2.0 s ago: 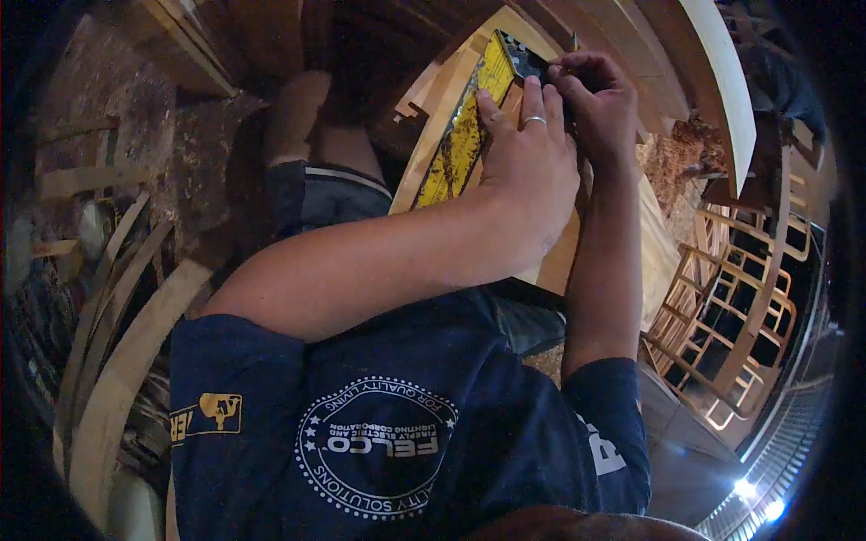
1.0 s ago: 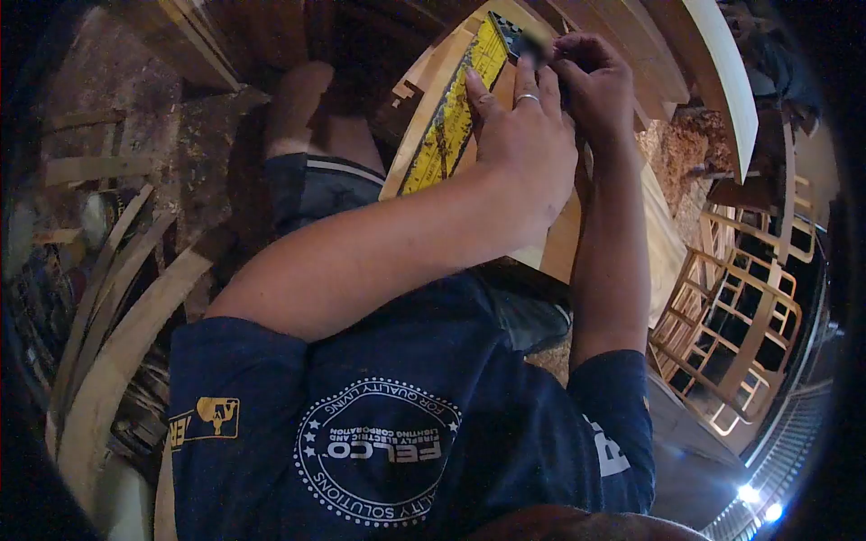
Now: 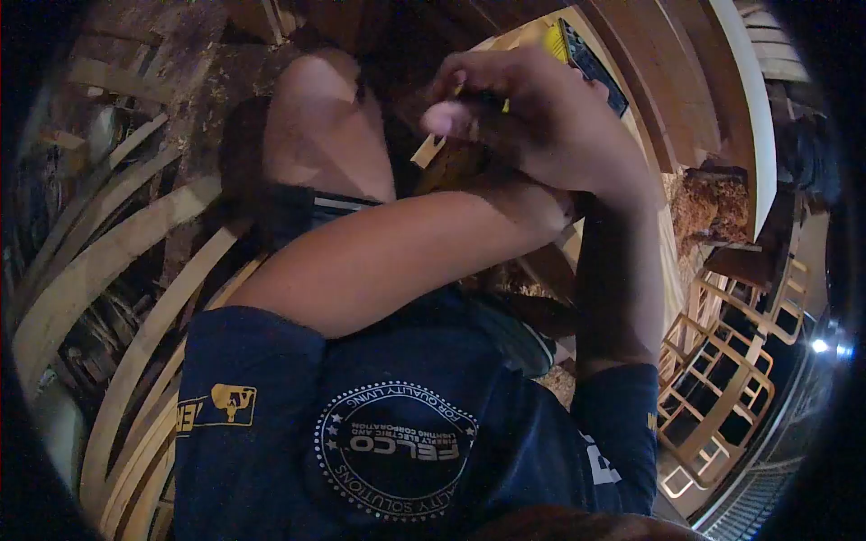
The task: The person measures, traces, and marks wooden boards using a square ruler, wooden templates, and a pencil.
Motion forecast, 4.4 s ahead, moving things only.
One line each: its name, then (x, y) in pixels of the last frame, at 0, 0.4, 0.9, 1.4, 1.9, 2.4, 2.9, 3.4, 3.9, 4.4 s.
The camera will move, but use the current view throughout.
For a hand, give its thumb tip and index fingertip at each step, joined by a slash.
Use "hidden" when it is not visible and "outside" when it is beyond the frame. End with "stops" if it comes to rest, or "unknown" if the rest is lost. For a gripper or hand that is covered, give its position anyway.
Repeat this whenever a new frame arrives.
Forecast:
yellow try square with black handle: (555, 49) (550, 53) (548, 51) (476, 138) (547, 56) (487, 126) (499, 104) (556, 127) (627, 302) (639, 244)
short pencil: (455, 89) (428, 121) (430, 122) (431, 123) (433, 123) hidden hidden hidden hidden hidden
wide light wooden board: (566, 246) (563, 252) (566, 256) (583, 253) (567, 250) (595, 242) (591, 228) (604, 215) (552, 182) (527, 137)
left hand: (590, 205)/(585, 144) (587, 204)/(587, 140) (588, 203)/(591, 137) (601, 182)/(609, 112) (597, 194)/(598, 127) (609, 187)/(612, 121) (593, 187)/(595, 127) (523, 78)/(493, 20) (467, 61)/(451, 68) outside
right hand: (441, 125)/(439, 110) (425, 146)/(420, 134) (439, 149)/(425, 123) (532, 57)/(518, 34) (437, 154)/(435, 142) (545, 13)/(552, 23) (573, 14)/(566, 0) (656, 113)/(661, 111) (682, 329)/(673, 325) (681, 312)/(661, 304)

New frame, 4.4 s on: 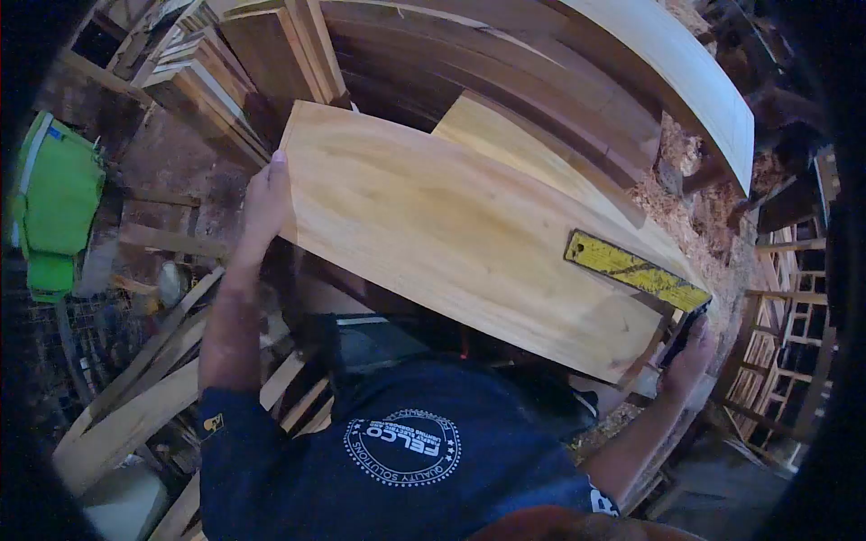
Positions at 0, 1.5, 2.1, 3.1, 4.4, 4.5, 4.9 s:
yellow try square with black handle: (639, 270) outside (749, 139) (708, 322) hidden hidden hidden
wide light wooden board: (467, 237) (339, 80) (269, 74) (324, 75) stops
wide pale wooden board: (677, 57) (677, 57) (677, 57) outside outside outside (635, 39)
left hand: (279, 154)/(291, 164) (306, 149)/(329, 150) (303, 62)/(267, 56) outside outside outside outside

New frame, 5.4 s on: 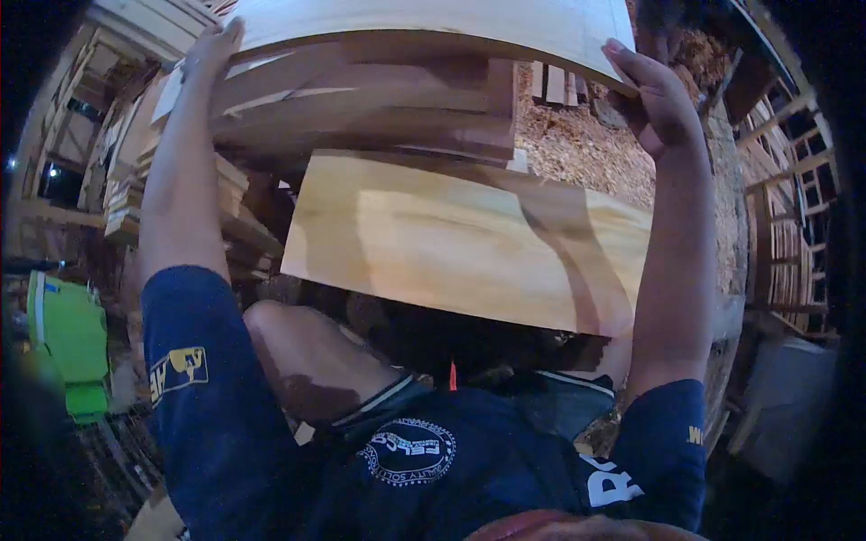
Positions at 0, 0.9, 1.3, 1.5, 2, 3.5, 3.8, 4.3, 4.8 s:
wide pale wooden board: (433, 19) (461, 156) (481, 176) (500, 174) (612, 206) (551, 182) (549, 179) (600, 206) (596, 200)
left hand: (241, 24)/(216, 32) (262, 163)/(270, 151) (283, 175)/(284, 164) (285, 184)/(280, 166) (271, 188)/(260, 169) (297, 183)/(293, 181) (295, 182)/(291, 175) (277, 177)/(273, 168) (277, 184)/(273, 172)
right hand: (616, 44)/(601, 52) (698, 258)/(705, 250) (697, 257)/(703, 246) (691, 268)/(702, 251) (722, 266)/(717, 251) (727, 279)/(730, 269) (742, 300)/(734, 290) (714, 298)/(704, 288) (710, 294)/(699, 289)

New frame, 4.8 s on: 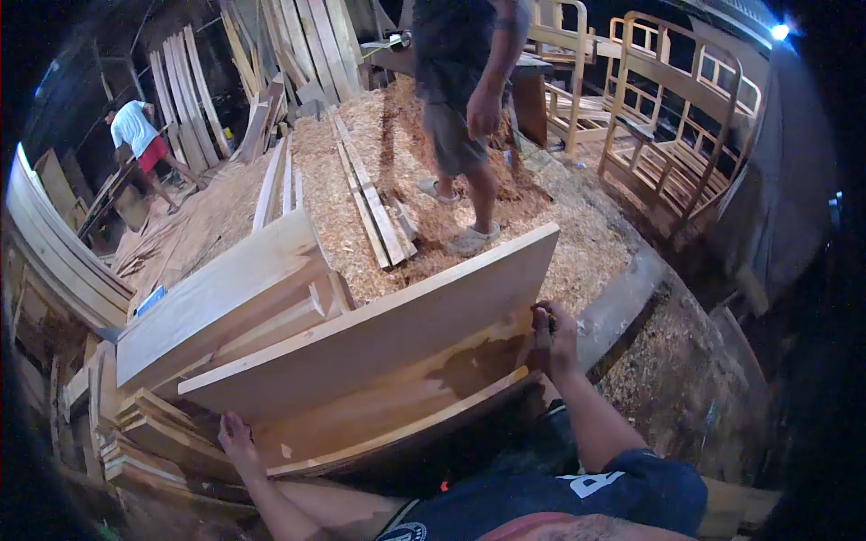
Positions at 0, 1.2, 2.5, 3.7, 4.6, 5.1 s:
wide pale wooden board: (392, 335) (376, 342) (384, 339) (375, 343) (369, 346) (350, 347)
right hand: (537, 308)/(536, 311) (545, 298)/(542, 297) (536, 310)/(542, 295) (539, 309)/(540, 293) (537, 309)/(540, 293) (533, 307)/(532, 293)

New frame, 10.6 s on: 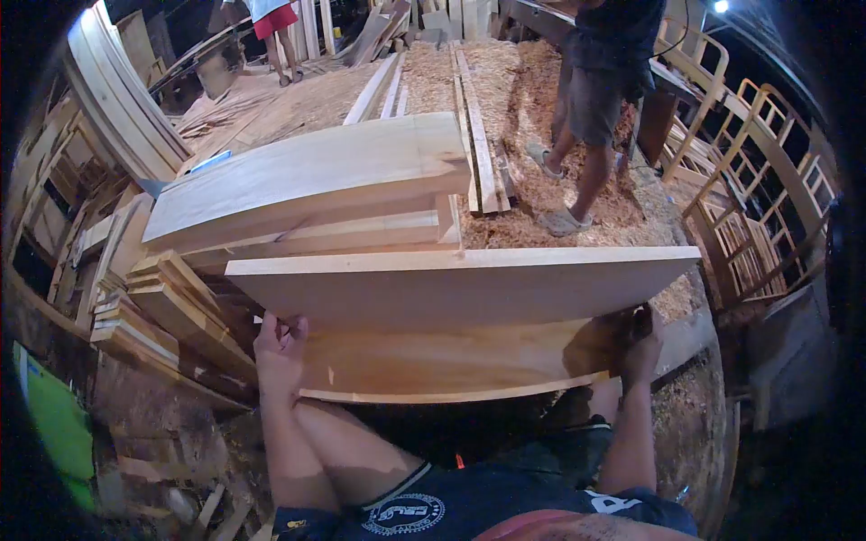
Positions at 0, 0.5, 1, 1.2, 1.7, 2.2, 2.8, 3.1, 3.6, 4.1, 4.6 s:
wide pale wooden board: (463, 288) (459, 289) (455, 288) (458, 287) (457, 286) (460, 289) (479, 290) (493, 292) (528, 287) (513, 290) (498, 287)
right hand: (633, 317)/(641, 302) (627, 317)/(637, 304) (629, 319)/(640, 303) (629, 318)/(640, 303) (626, 317)/(637, 303) (649, 316)/(659, 303) (673, 313)/(662, 315) (659, 316)/(645, 321) (642, 317)/(632, 326) stops

